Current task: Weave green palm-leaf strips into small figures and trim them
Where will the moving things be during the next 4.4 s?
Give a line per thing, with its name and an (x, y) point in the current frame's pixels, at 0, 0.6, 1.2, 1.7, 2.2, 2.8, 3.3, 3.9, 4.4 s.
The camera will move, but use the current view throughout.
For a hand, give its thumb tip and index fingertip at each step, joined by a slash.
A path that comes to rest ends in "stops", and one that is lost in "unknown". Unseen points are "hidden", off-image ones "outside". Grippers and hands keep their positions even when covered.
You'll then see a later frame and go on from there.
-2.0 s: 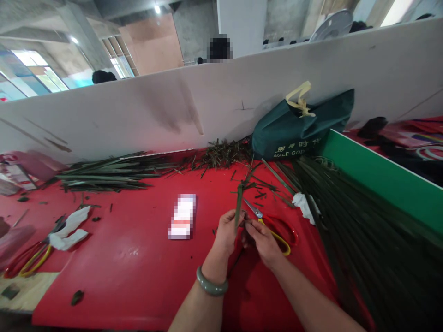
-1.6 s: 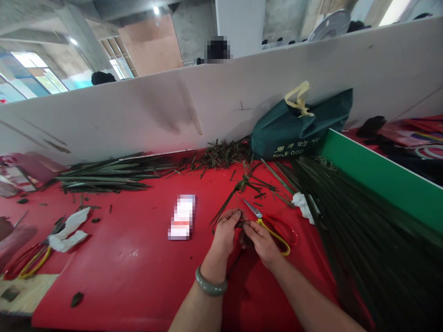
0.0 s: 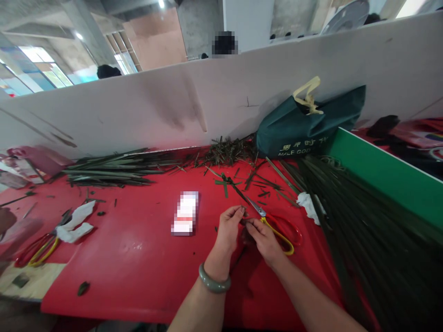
woven green palm-leaf figure: (233, 187) (234, 187) (234, 186) (235, 185) (250, 193) (248, 198) (245, 202) (247, 198) (244, 195)
left hand: (244, 210)/(246, 210) (241, 208)/(244, 210) (241, 208)/(244, 209) (242, 210)/(245, 214) (252, 217)/(253, 222) (239, 207)/(240, 209) (233, 204)/(237, 208) (232, 204)/(233, 203) (228, 204)/(228, 199)
right hand: (246, 223)/(244, 228) (276, 312)/(261, 331) unknown

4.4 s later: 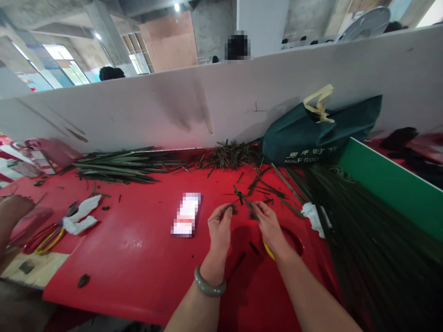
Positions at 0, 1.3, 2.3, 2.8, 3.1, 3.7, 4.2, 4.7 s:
woven green palm-leaf figure: (246, 201) (269, 201) (243, 190) (256, 191) (255, 188) (254, 188) (252, 185) (257, 186)
left hand: (230, 209)/(230, 205) (243, 215)/(245, 218) (250, 221)/(252, 223) (252, 220)/(254, 223) (252, 220)/(253, 222) (249, 219)/(252, 221) stops
right hand: (251, 205)/(250, 209) (260, 201)/(259, 204) (247, 210)/(247, 207) (251, 207)/(251, 205) (251, 206)/(251, 204) (248, 208)/(249, 206) stops

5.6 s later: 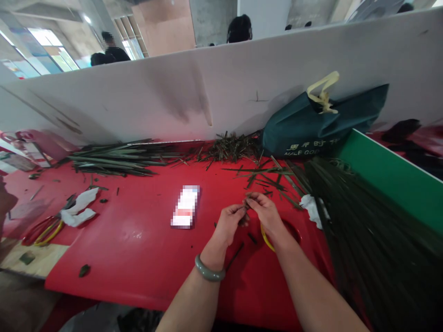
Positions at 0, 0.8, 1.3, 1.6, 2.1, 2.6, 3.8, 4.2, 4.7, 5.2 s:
woven green palm-leaf figure: (257, 174) (258, 174) (260, 175) (262, 178) (263, 180) (277, 180) (262, 173) (265, 176) (264, 176) (228, 189)
left hand: (248, 210)/(250, 212) (245, 207)/(247, 213) (248, 210)/(249, 209) (248, 210)/(249, 209) (247, 209)/(249, 210) (237, 204)/(239, 200) (245, 207)/(248, 214) (245, 207)/(249, 210) (246, 208)/(249, 212) (234, 202)/(237, 197)
right hand: (249, 199)/(250, 194) (247, 201)/(246, 198) (247, 201)/(245, 197) (247, 201)/(244, 197) (248, 199)/(246, 196) (256, 195)/(254, 192) (246, 203)/(244, 202) (246, 202)/(244, 202) (247, 202)/(245, 201) (243, 207)/(236, 205)

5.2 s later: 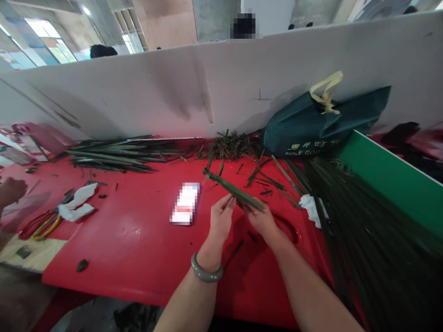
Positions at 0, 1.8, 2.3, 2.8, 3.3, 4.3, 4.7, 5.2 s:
woven green palm-leaf figure: (228, 187) (266, 250) (259, 230) (252, 205) (247, 204) (229, 190) stops
left hand: (234, 200)/(237, 195) (264, 253)/(269, 256) (261, 236)/(260, 232) (254, 205)/(250, 205) (244, 202)/(243, 202) (231, 193)/(231, 196) (230, 192)/(229, 189) (230, 191)/(228, 189)
right hand: (242, 205)/(236, 203) (281, 263)/(266, 256) (263, 240)/(261, 245) (256, 215)/(254, 220) (257, 207)/(256, 216) (237, 217)/(238, 225) (237, 218)/(238, 224) (234, 221)/(235, 227)

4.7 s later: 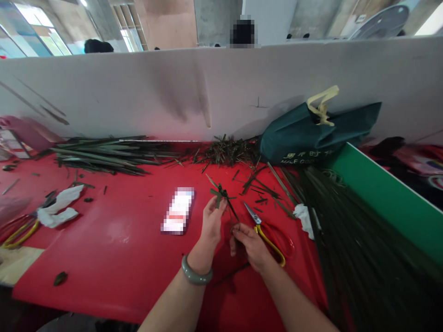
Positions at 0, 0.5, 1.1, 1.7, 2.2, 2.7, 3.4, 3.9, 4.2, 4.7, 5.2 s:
woven green palm-leaf figure: (226, 198) (225, 201) (224, 208) (244, 213) (243, 213) (245, 214) (245, 212) (245, 214) (246, 216) (246, 216) (239, 211)
left hand: (226, 201)/(225, 197) (226, 201)/(224, 198) (227, 201)/(224, 200) (244, 214)/(245, 211) (242, 211)/(243, 210) (247, 218)/(245, 211) (246, 218)/(245, 215) (245, 216)/(245, 213) (246, 218)/(246, 213) (245, 216)/(246, 213) (238, 209)/(238, 207)
right hand: (233, 229)/(233, 234) (229, 233)/(230, 238) (226, 238)/(228, 242) (249, 219)/(250, 217) (249, 220)/(248, 220) (251, 219)/(250, 218) (249, 218)/(249, 218) (250, 217)/(249, 217) (250, 217)/(248, 215) (250, 216)/(250, 214) (241, 221)/(240, 221)

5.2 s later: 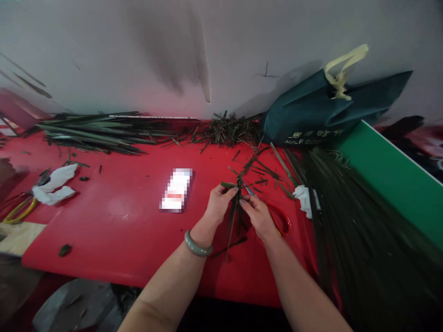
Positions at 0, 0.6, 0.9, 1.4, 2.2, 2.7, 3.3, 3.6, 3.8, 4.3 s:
woven green palm-leaf figure: (238, 191) (244, 191) (246, 189) (246, 193) (236, 189) (230, 187) (234, 184) (231, 188) (226, 188) (222, 186)
left hand: (237, 189)/(237, 187) (244, 195)/(244, 194) (241, 194)/(241, 191) (244, 201)/(247, 195) (233, 187)/(234, 188) (230, 184)/(231, 185) (237, 191)/(236, 189) (233, 188)/(233, 188) (230, 187)/(231, 187) (225, 186)/(225, 184)
right hand: (240, 201)/(239, 201) (246, 199)/(245, 197) (247, 199)/(246, 197) (248, 200)/(246, 198) (228, 212)/(226, 212) (231, 210)/(228, 211) (233, 207)/(231, 209) (230, 210)/(227, 212) (228, 212)/(223, 212) (233, 211)/(225, 207)

